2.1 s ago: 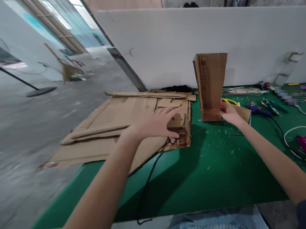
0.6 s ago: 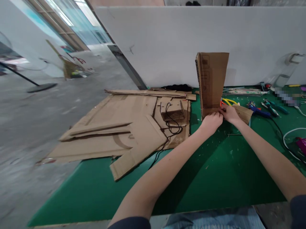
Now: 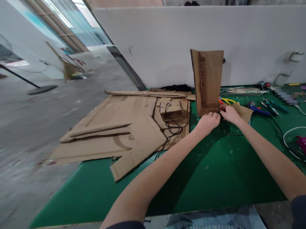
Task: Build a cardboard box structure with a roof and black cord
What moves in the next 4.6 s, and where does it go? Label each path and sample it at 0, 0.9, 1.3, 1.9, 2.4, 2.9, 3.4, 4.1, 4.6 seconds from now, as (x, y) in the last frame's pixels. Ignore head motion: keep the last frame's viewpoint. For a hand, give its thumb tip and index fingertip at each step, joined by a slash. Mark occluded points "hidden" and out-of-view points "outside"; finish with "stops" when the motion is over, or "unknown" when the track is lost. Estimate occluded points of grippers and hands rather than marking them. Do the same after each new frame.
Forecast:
tall folded cardboard structure: (207, 83) (212, 83) (204, 85) (204, 86) (204, 85) (198, 83) (204, 83) (205, 82) (207, 82)
left hand: (214, 119)/(216, 118) (207, 122)/(209, 120) (208, 125)/(211, 121) (211, 129)/(213, 122) (211, 129)/(211, 122) (209, 125)/(211, 120) (207, 119)/(209, 115) (205, 122)/(211, 117) (205, 121)/(208, 119)
right hand: (220, 111)/(218, 109) (211, 116)/(212, 119) (211, 119)/(211, 121) (212, 120)/(212, 122) (212, 119)/(213, 121) (211, 114)/(211, 117) (209, 113)/(209, 115) stops

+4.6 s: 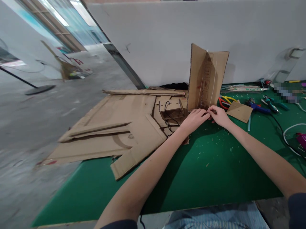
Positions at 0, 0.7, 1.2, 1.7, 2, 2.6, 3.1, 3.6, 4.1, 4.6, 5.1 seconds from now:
tall folded cardboard structure: (206, 80) (203, 79) (206, 78) (203, 81) (203, 84) (200, 99) stops
left hand: (205, 119)/(208, 117) (206, 119)/(209, 118) (206, 118)/(208, 117) (207, 118)/(210, 115) (208, 117)/(212, 113) (213, 121)/(214, 116) (212, 122)/(216, 120) (212, 122)/(218, 121) (212, 121)/(215, 121) (211, 120)/(214, 116) (210, 120)/(210, 118)
right hand: (208, 112)/(208, 113) (208, 112)/(207, 113) (208, 111)/(207, 113) (207, 109)/(208, 111) (208, 107)/(210, 112) (210, 110)/(213, 115) (214, 113)/(215, 117) (213, 113)/(214, 118) (211, 112)/(215, 116) stops

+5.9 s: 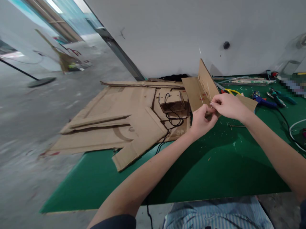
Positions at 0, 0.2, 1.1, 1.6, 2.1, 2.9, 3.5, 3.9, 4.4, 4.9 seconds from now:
tall folded cardboard structure: (201, 89) (201, 87) (203, 85) (197, 81) (217, 72) (211, 74) (212, 77) stops
left hand: (214, 114)/(213, 114) (215, 117)/(215, 117) (218, 119)/(217, 116) (219, 118)/(216, 118) (217, 122)/(215, 120) (218, 123)/(218, 116) (216, 122)/(212, 119) (214, 119)/(211, 110) (214, 118)/(207, 106) (212, 118)/(207, 106)
right hand: (213, 104)/(214, 109) (214, 107)/(218, 112) (214, 108)/(219, 114) (215, 107)/(220, 113) (217, 113)/(218, 117) (219, 112)/(219, 113) (216, 105)/(219, 108) (216, 106)/(220, 110) (217, 107)/(220, 111) (220, 107)/(222, 109)

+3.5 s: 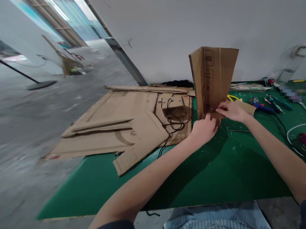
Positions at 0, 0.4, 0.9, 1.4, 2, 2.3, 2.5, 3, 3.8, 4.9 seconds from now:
blue hot glue gun: (259, 106) (259, 106) (259, 106) (259, 106) (259, 106) (259, 106) (259, 106) (259, 106) hidden (254, 99)
left hand: (217, 126)/(212, 123) (215, 124)/(211, 114) (214, 123)/(208, 111) (213, 122)/(207, 111) (213, 123)/(207, 112) (213, 123)/(207, 112) (213, 124)/(208, 113) (222, 105)/(220, 94) (224, 99)/(225, 100) (218, 95)/(221, 94)
right hand: (216, 110)/(219, 113) (217, 111)/(220, 115) (218, 112)/(220, 116) (220, 112)/(222, 114) (216, 117)/(217, 116) (217, 117)/(216, 118) (220, 113)/(220, 115) (219, 115)/(219, 116) unknown

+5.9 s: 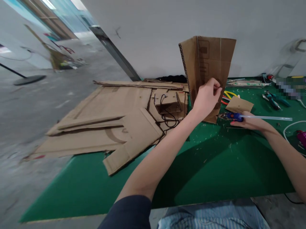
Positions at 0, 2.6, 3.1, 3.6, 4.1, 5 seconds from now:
blue hot glue gun: (235, 117) hidden (230, 123) (230, 126) (230, 124) (228, 127)
left hand: (219, 89)/(220, 88) (220, 91)/(222, 91) (219, 90)/(221, 87) (224, 95)/(220, 81) (221, 94)/(220, 82) (216, 73)/(216, 53)

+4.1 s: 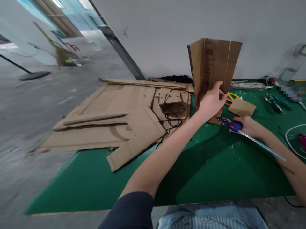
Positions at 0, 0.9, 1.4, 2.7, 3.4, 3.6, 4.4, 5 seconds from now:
blue hot glue gun: (233, 125) (231, 128) (215, 123) (213, 125) (218, 114) stops
left hand: (225, 96)/(224, 83) (222, 75)/(223, 56) (190, 58)/(183, 31) (211, 50)/(209, 54) (212, 58)/(208, 63) (211, 58)/(208, 63) (211, 60)/(209, 62) (210, 59)/(211, 56)
right hand: (232, 129)/(232, 127) (229, 131)/(229, 129) (218, 128)/(221, 124) (217, 128)/(220, 124) (211, 120)/(216, 122) (212, 119)/(217, 123) (212, 118)/(219, 123) (213, 119)/(220, 124)

